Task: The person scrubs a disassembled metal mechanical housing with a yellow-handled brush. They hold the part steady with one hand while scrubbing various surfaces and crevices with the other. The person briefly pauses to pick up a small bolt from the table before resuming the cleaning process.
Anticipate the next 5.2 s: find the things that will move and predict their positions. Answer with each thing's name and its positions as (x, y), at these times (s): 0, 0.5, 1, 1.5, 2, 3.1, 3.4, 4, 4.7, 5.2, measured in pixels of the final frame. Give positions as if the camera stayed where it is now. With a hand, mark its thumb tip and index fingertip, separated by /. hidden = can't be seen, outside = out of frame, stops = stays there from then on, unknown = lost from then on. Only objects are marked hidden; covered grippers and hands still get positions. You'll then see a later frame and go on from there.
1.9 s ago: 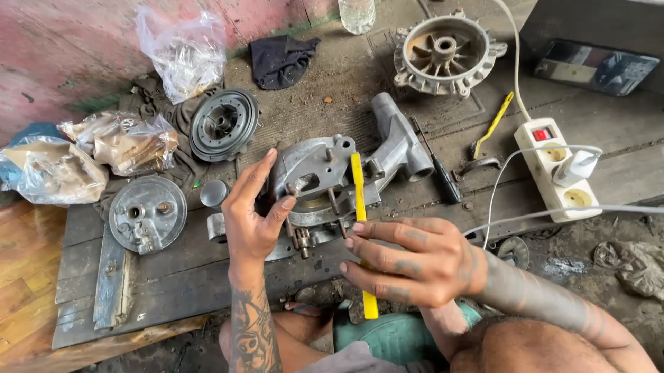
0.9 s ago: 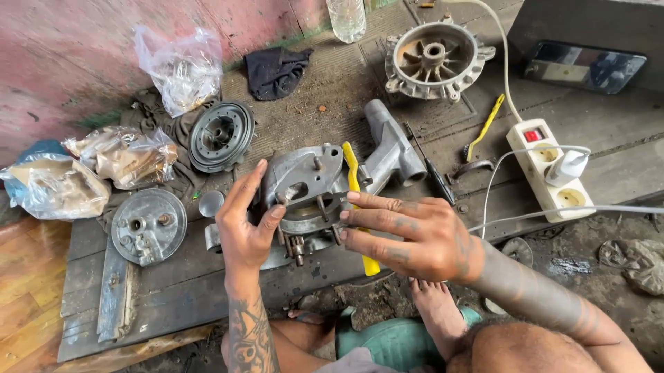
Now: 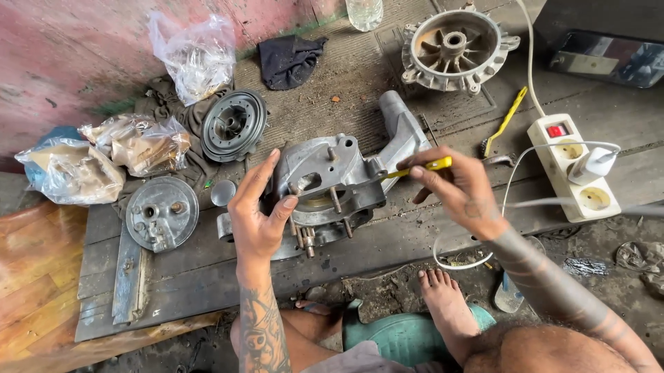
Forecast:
yellow-handled wire brush: (413, 170) (420, 208) (424, 165) (436, 154) (432, 149) (413, 126) (396, 144) (420, 159) (406, 234) (410, 248)
grey cast metal engine housing: (338, 180) (339, 179) (340, 179) (340, 181) (344, 184) (343, 183) (338, 177) (337, 183) (317, 183) (319, 184)
left hand: (298, 198)/(276, 151) (299, 197)/(276, 152) (298, 198)/(276, 153) (300, 199)/(276, 154) (306, 205)/(280, 159) (305, 206)/(279, 158) (298, 201)/(275, 154) (307, 212)/(286, 165) (290, 194)/(268, 154) (292, 194)/(270, 155)
right hand: (415, 169)/(411, 165) (430, 227)/(417, 205) (441, 183)/(423, 177) (453, 178)/(441, 167) (444, 178)/(433, 160) (433, 146)/(421, 142) (423, 155)/(400, 159) (443, 175)/(425, 158) (416, 257)/(402, 227) (434, 269)/(417, 248)

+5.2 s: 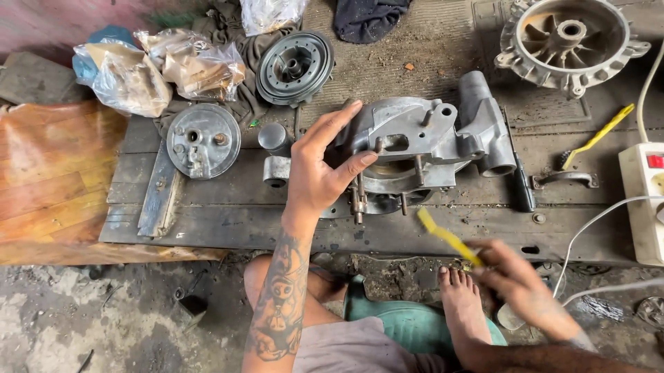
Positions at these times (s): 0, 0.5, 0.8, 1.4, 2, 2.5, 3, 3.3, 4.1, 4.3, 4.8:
yellow-handled wire brush: (454, 242) (467, 226) (480, 226) (466, 199) (426, 243) (444, 232) (411, 216) (408, 214) (398, 221) (384, 226) (372, 207)
grey cast metal engine housing: (407, 150) (411, 150) (412, 149) (420, 150) (420, 152) (420, 152) (415, 151) (413, 150) (412, 148) stops
right hand: (476, 270)/(462, 245) (479, 252)/(465, 217) (498, 249)/(477, 220) (497, 232)/(490, 193) (443, 258)/(425, 237) (453, 247)/(440, 228) (448, 243)/(424, 218) (432, 245)/(412, 227) (431, 244)/(407, 224) (416, 247)/(387, 228) (401, 234)/(374, 209)

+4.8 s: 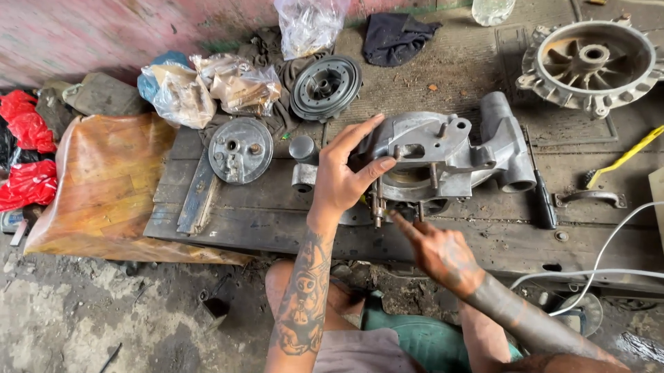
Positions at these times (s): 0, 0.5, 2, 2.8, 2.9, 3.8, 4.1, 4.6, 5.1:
yellow-handled wire brush: (392, 216) (370, 231) (373, 222) (375, 223) (366, 233) (360, 269) (431, 234) (456, 204) (451, 206)
left hand: (398, 162)/(381, 113) (399, 164)/(382, 115) (399, 165)/(381, 114) (394, 162)/(382, 114) (393, 160)/(381, 111) (379, 147)/(384, 126) (371, 147)/(379, 133) (370, 145)/(381, 133) (366, 145)/(374, 130)
right hand: (419, 243)/(394, 218) (398, 240)/(385, 228) (403, 246)/(382, 227) (381, 235)/(376, 228) (374, 252)/(367, 249) (383, 269)/(365, 267) (455, 261)/(432, 235) (485, 236)/(468, 207) (481, 239)/(458, 219)

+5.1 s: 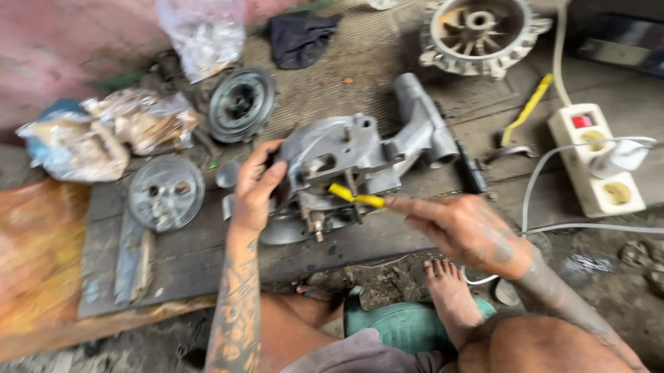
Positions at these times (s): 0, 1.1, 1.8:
yellow-handled wire brush: (378, 202) (378, 233) (378, 221)
left hand: (280, 162)/(286, 143) (407, 332)/(403, 335) (456, 324)/(448, 319)

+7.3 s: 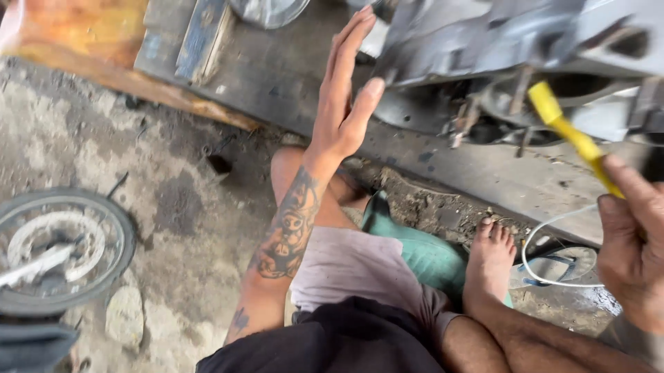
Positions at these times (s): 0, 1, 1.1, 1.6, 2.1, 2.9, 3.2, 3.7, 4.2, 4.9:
yellow-handled wire brush: (583, 145) (570, 139) (638, 154) (615, 125) (573, 114) (612, 123) (589, 122) (595, 132) (625, 134) (550, 154)
grey cast metal engine housing: (539, 57) (583, 69) (590, 72) (597, 65) (599, 60) (596, 62) (598, 62) (592, 64) (587, 64) (584, 68)
left hand: (377, 80)/(370, 23) (449, 75)/(469, 11) (450, 79)/(467, 13) (453, 75)/(473, 8) (449, 71)/(469, 9) (448, 71)/(467, 9) (448, 71)/(468, 12) stops
right hand: (595, 197)/(593, 161) (605, 190)/(593, 152) (657, 209)/(662, 157) (660, 185)/(628, 133) (608, 172)/(595, 122) (645, 173)/(647, 136) (609, 175)/(615, 136) (618, 181)/(611, 139) (646, 179)/(642, 139) (584, 189)/(580, 144)

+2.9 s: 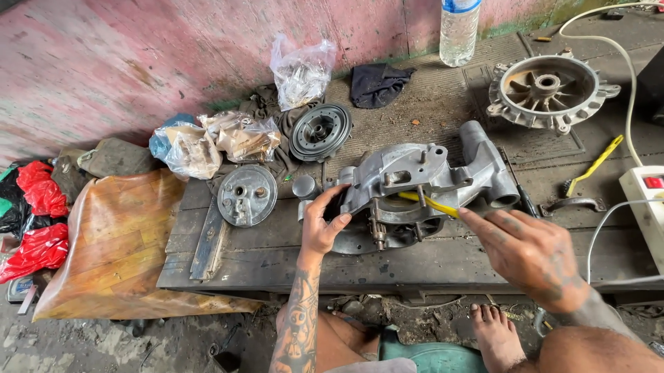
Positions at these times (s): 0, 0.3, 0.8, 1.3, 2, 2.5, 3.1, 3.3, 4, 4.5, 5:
yellow-handled wire brush: (444, 208) (437, 212) (444, 215) (455, 211) (432, 235) (441, 224) (432, 224) (498, 198) (494, 203) (502, 202) (497, 217)
right hand: (480, 226)/(460, 209) (468, 234)/(453, 214) (474, 235)/(454, 216) (482, 229)/(464, 210) (461, 247)/(444, 224) (476, 238)/(452, 217) (476, 238)/(448, 220) (529, 212)/(511, 195) (513, 221)/(503, 200) (519, 222)/(507, 201) (532, 238)/(523, 218)

